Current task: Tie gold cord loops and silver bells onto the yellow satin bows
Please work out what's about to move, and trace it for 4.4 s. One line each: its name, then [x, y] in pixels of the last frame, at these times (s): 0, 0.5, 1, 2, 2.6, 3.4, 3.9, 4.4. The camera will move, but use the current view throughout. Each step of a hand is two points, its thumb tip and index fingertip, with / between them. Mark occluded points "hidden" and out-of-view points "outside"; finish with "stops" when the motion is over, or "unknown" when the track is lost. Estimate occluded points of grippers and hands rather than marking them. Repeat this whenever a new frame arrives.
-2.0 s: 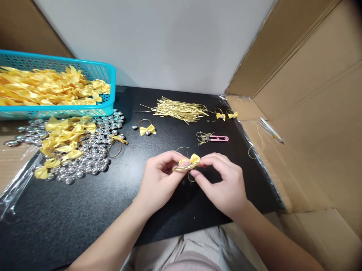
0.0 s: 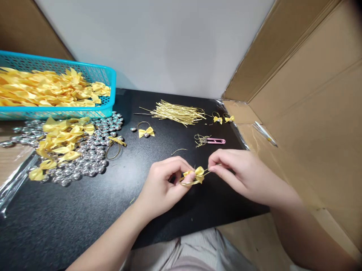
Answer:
yellow satin bow with gold loop and bell: [195, 175] [197, 183] [193, 173] [194, 174] [190, 169] [181, 156] [183, 158] [186, 161]
long gold cord: [206, 172] [196, 173] [199, 160] [197, 163] [200, 166] [200, 155] [202, 152] [203, 154]
left hand: [196, 175]/[194, 184] [198, 181]/[194, 190] [192, 171]/[189, 180] [192, 173]/[193, 180] [189, 168]/[187, 175] [179, 155]/[176, 162] [184, 156]/[180, 163] [186, 159]/[182, 167]
right hand: [212, 167]/[213, 174] [195, 165]/[197, 169] [205, 154]/[208, 159] [198, 157]/[200, 162] [198, 161]/[200, 165] [220, 154]/[222, 159] [228, 147]/[232, 157] [220, 148]/[228, 157]

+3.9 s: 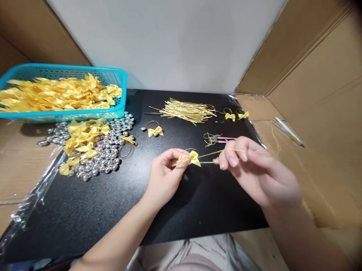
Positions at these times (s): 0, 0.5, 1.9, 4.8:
yellow satin bow with gold loop and bell: [191, 159] [193, 163] [192, 163] [195, 169]
long gold cord: [210, 154] [212, 155] [211, 172] [192, 189]
left hand: [192, 157]/[188, 165] [193, 160]/[189, 169] [193, 161]/[190, 170] [198, 167]/[193, 174]
right hand: [241, 150]/[245, 162] [231, 149]/[241, 159] [228, 180]/[247, 197] unknown

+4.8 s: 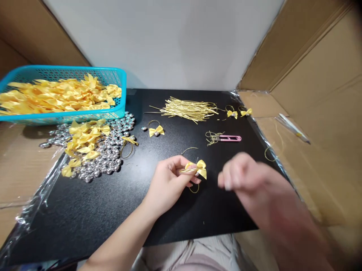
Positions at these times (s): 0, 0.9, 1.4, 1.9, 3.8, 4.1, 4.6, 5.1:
long gold cord: [195, 189] [202, 157] [204, 148] [212, 139] [261, 139] [244, 147] [240, 144] [244, 138]
left hand: [200, 166]/[195, 173] [201, 169]/[196, 176] [203, 167]/[193, 177] [202, 171]/[194, 178] [198, 164]/[195, 171] [199, 164]/[195, 172] [202, 168]/[202, 167] [207, 171]/[205, 175]

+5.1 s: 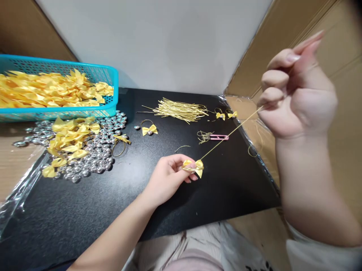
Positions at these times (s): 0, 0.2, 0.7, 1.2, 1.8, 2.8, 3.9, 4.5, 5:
long gold cord: [231, 133] [225, 135] [225, 129] [224, 126] [223, 127] [228, 126] [218, 132] [186, 126] [178, 141]
left hand: [200, 165]/[198, 169] [200, 165]/[197, 169] [200, 164]/[196, 170] [197, 162]/[199, 163] [199, 166]/[199, 166] [202, 174]/[201, 166] [203, 170]/[202, 169] [200, 167]/[196, 154] [195, 162]/[201, 158]
right hand: [280, 37]/[316, 42] [273, 43]/[295, 49] [272, 44]/[287, 43] [265, 41]/[284, 45] [274, 45]/[289, 38] [283, 18]/[312, 15] unknown

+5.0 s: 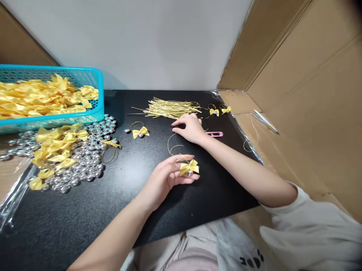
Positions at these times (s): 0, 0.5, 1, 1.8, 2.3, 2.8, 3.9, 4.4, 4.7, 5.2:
yellow satin bow with gold loop and bell: [190, 167] [191, 169] [190, 169] [189, 167] [190, 167] [190, 166] [189, 168] [188, 164] [191, 160] [193, 153]
long gold cord: [169, 143] [171, 139] [171, 138] [171, 138] [171, 138] [171, 139] [172, 134] stops
pink thread snips: [213, 134] [209, 133] [211, 129] [208, 154] [208, 159] [203, 160] [210, 144] [206, 135] [206, 135] hidden
left hand: [186, 164]/[194, 158] [191, 163]/[194, 164] [190, 163]/[196, 166] [187, 165]/[194, 159] [188, 168]/[196, 159] [189, 166]/[196, 158] [188, 164]/[195, 159] [189, 165]/[189, 163] [191, 166]/[189, 155] [191, 151]/[191, 146]
right hand: [174, 129]/[172, 127] [207, 137]/[207, 132] [214, 128]/[211, 133] [204, 163]/[203, 162] [204, 167]/[205, 168] [201, 167]/[203, 167] [205, 150]/[204, 147] [203, 138]/[203, 136] [203, 138]/[201, 136] [203, 148]/[198, 148]

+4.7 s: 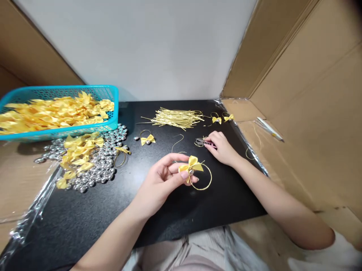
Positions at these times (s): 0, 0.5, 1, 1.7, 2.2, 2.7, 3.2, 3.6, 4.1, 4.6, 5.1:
yellow satin bow with gold loop and bell: [191, 166] [192, 160] [193, 166] [193, 169] [193, 163] [189, 162] [189, 160] [188, 160] [188, 159] [183, 161] [157, 169]
long gold cord: [174, 145] [174, 145] [174, 145] [174, 145] [174, 145] [174, 145] [174, 145] [174, 145] [174, 145] [174, 145] [173, 154]
left hand: [191, 171]/[189, 161] [191, 158]/[191, 154] [197, 168]/[193, 166] [198, 172]/[193, 172] [194, 171]/[193, 162] [191, 167]/[190, 150] [191, 165]/[191, 153] [191, 167]/[190, 154] [187, 163]/[188, 153] [185, 170]/[174, 147] [158, 171]/[151, 163]
right hand: [206, 144]/[203, 143] [200, 156]/[197, 156] [198, 151]/[199, 158] [204, 156]/[204, 160] [201, 150]/[199, 146] [197, 163]/[196, 167] [196, 164]/[192, 163] [191, 164]/[192, 164] [189, 162]/[193, 155] [187, 157]/[188, 162] [169, 145]/[167, 140]

